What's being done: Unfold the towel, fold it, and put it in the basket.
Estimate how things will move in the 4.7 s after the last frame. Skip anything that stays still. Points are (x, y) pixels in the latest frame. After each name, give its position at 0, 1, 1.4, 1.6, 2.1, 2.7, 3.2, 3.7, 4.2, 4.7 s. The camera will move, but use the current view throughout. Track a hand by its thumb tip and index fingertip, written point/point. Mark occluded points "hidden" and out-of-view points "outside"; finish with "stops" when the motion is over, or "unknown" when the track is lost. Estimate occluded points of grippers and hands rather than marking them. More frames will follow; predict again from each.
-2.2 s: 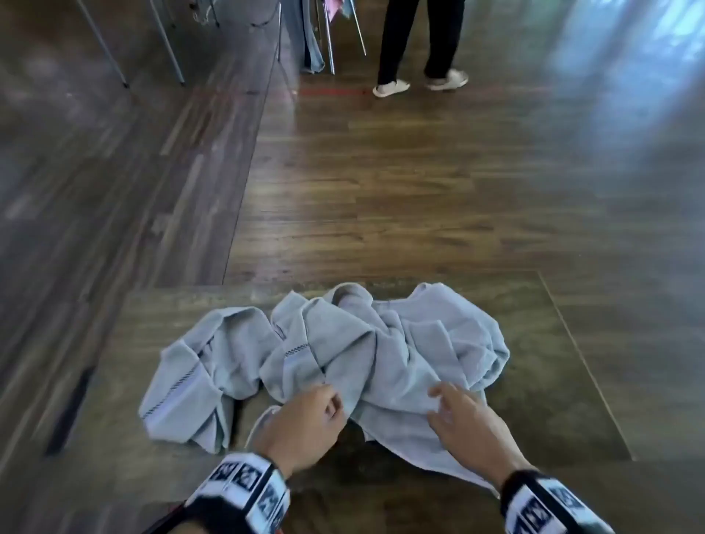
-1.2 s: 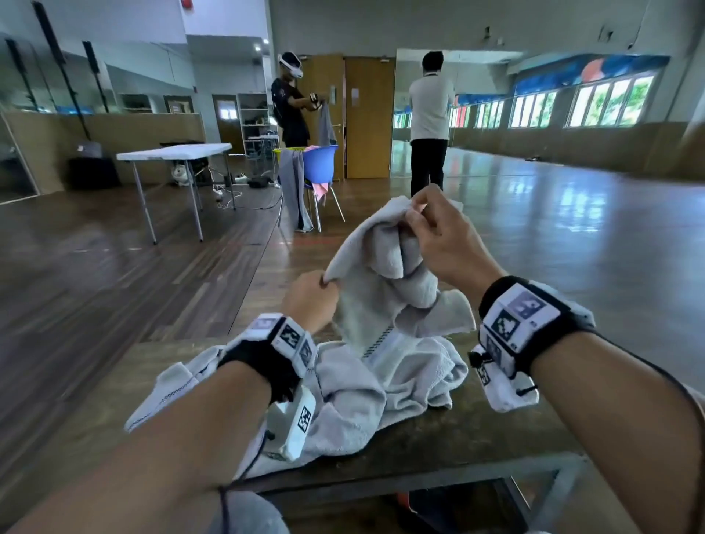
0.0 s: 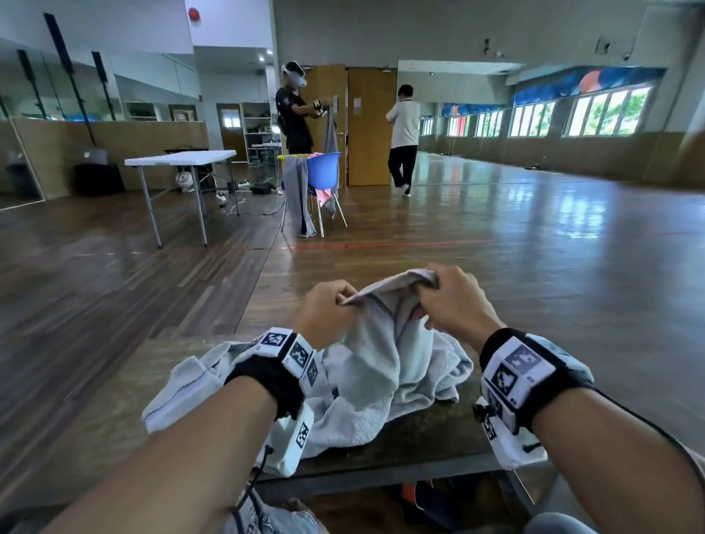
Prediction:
light grey towel with checkered stripe: (386, 336) (416, 384) (410, 420) (414, 432) (419, 387) (412, 392) (356, 264) (340, 281) (338, 316) (361, 335)
left hand: (355, 310)/(358, 312) (401, 348)/(382, 353) (366, 397)/(350, 408) (386, 401)/(371, 409) (413, 381)/(408, 387) (395, 359)/(366, 368) (313, 238)/(314, 249) (304, 255)/(308, 258) (276, 322)/(280, 329) (283, 324)/(267, 337)
right hand: (422, 288)/(415, 294) (415, 327)/(410, 332) (456, 397)/(463, 413) (439, 418)/(442, 426) (424, 362)/(419, 359) (416, 374)/(415, 374) (398, 242)/(398, 248) (383, 255)/(381, 261) (392, 308)/(396, 317) (420, 307)/(426, 323)

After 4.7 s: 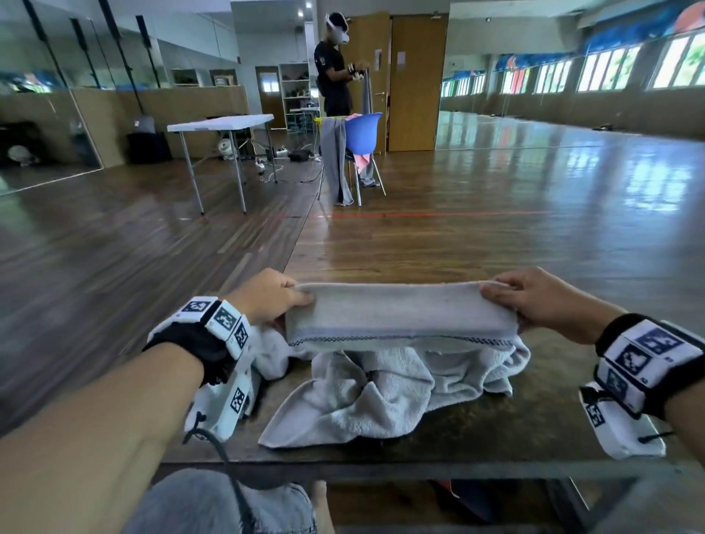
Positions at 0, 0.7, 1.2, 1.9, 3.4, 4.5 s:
light grey towel with checkered stripe: (402, 317) (405, 352) (393, 337) (404, 316) (490, 382) (493, 381)
left hand: (312, 300)/(295, 312) (323, 310)/(317, 318) (337, 304)/(334, 307) (368, 295)/(368, 298) (516, 334)/(517, 329) (519, 329)/(513, 327)
right hand: (476, 287)/(482, 306) (467, 306)/(478, 323) (430, 297)/(440, 301) (444, 288)/(446, 289) (510, 337)/(506, 333) (519, 334)/(522, 328)

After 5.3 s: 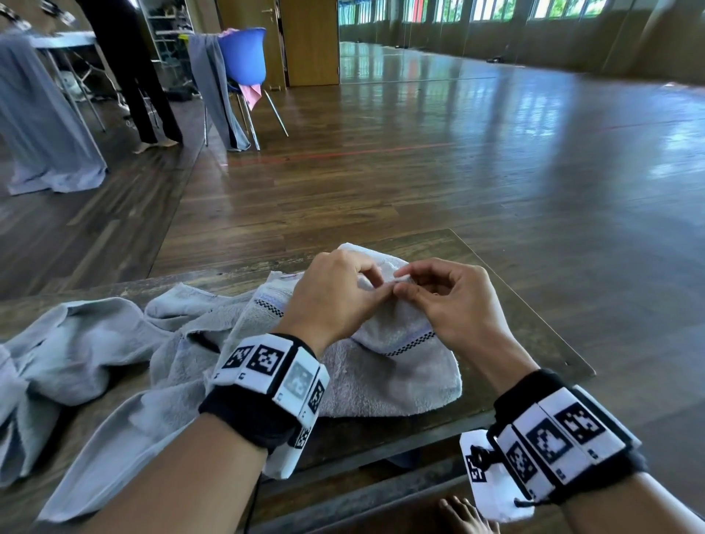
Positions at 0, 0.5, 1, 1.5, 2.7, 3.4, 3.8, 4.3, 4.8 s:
light grey towel with checkered stripe: (380, 352) (378, 342) (359, 344) (343, 299) (347, 180) (368, 360) (359, 334) (361, 334) (402, 340)
left hand: (403, 285)/(381, 292) (346, 297)/(328, 301) (276, 287)/(279, 289) (243, 205)/(241, 199) (196, 51)/(198, 56) (265, 335)/(260, 338) (274, 285)/(270, 292) (281, 277)/(283, 285) (318, 271)/(320, 281)
right hand: (392, 288)/(395, 278) (448, 261)/(449, 260) (459, 268)/(460, 268) (477, 212)/(482, 216) (531, 75)/(533, 62) (496, 349)/(499, 353) (446, 303)/(445, 302) (442, 302)/(443, 297) (513, 312)/(515, 322)

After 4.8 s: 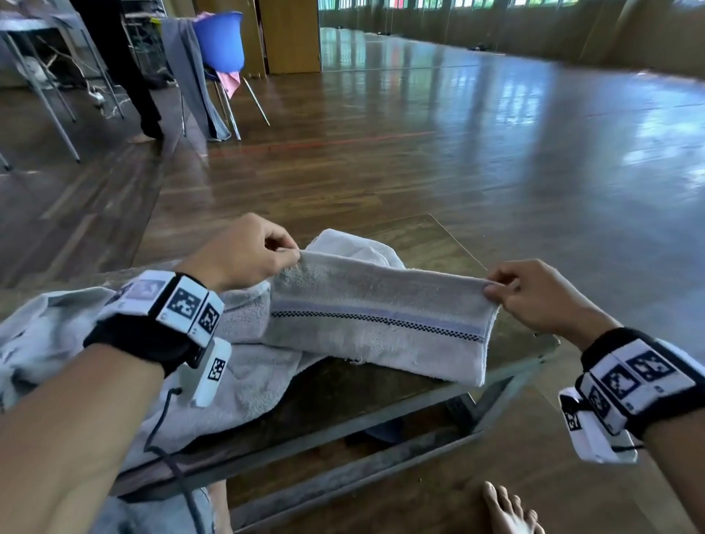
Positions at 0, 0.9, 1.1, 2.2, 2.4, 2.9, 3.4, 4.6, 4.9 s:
light grey towel with checkered stripe: (380, 317) (397, 300) (398, 300) (400, 295) (399, 297) (401, 340) stops
left hand: (298, 254)/(301, 263) (330, 303)/(300, 316) (315, 299)/(299, 318) (350, 320)/(351, 310) (354, 317)/(350, 312) (396, 324)/(392, 311) (399, 344)/(392, 305) (359, 385)/(357, 310) (344, 375)/(327, 291)
right hand: (484, 289)/(485, 297) (489, 323)/(515, 343) (495, 317)/(519, 331) (438, 328)/(434, 323) (444, 329)/(444, 327) (409, 333)/(407, 308) (404, 345)/(409, 300) (352, 362)/(360, 307) (353, 362)/(365, 309)

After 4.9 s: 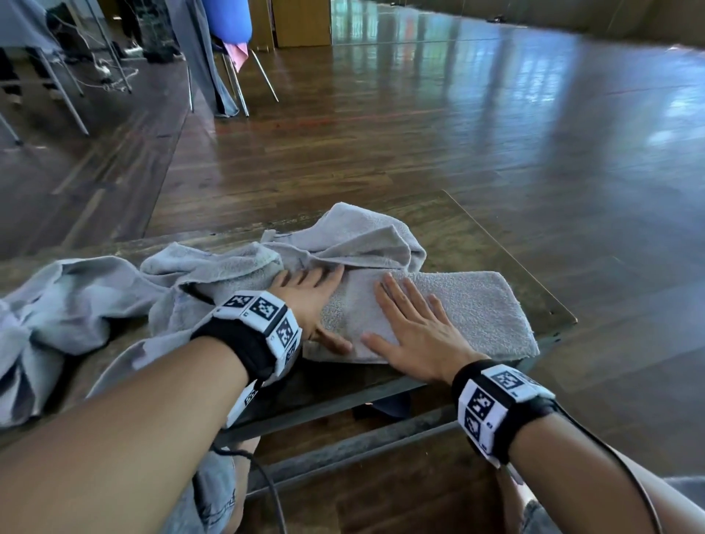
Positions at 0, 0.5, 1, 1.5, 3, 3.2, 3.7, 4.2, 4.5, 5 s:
light grey towel with checkered stripe: (416, 316) (415, 316) (429, 309) (468, 304) (441, 302) (442, 303) (444, 306) stops
left hand: (354, 346)/(337, 264) (343, 291)/(319, 289) (390, 245)/(362, 225) (457, 289)/(456, 282) (507, 325)/(516, 312) (508, 329)/(523, 309) (478, 319)/(471, 279) (474, 322)/(467, 280) (451, 312)/(452, 280) (456, 303)/(442, 272)
right hand: (364, 334)/(377, 282) (363, 333)/(376, 281) (407, 260)/(398, 285) (486, 302)/(476, 299) (507, 327)/(500, 334) (511, 327)/(498, 325) (491, 320)/(504, 334) (478, 292)/(478, 269) (454, 291)/(449, 271) (454, 291)/(465, 271)

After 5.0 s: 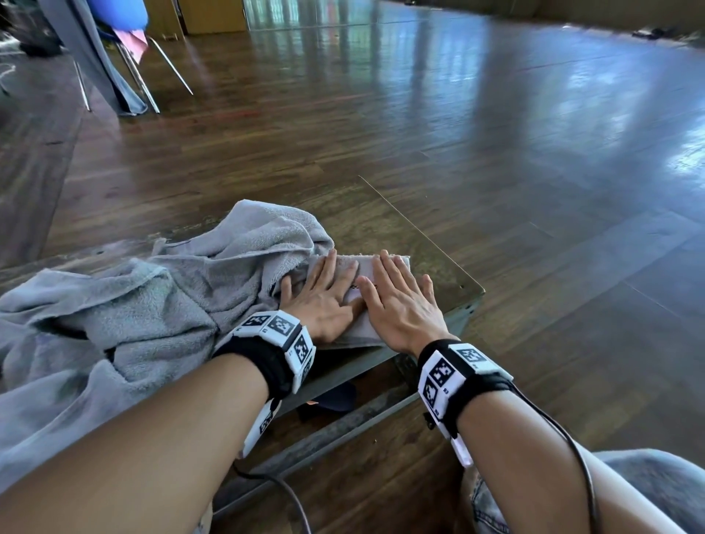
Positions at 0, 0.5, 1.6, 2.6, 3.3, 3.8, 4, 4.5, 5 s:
light grey towel with checkered stripe: (359, 299) (359, 299) (355, 262) outside outside outside outside outside outside
left hand: (367, 291)/(354, 261) (353, 283)/(322, 253) (353, 235)/(347, 246) unknown
right hand: (363, 280)/(377, 256) (368, 282)/(393, 254) (398, 222)/(418, 221) unknown

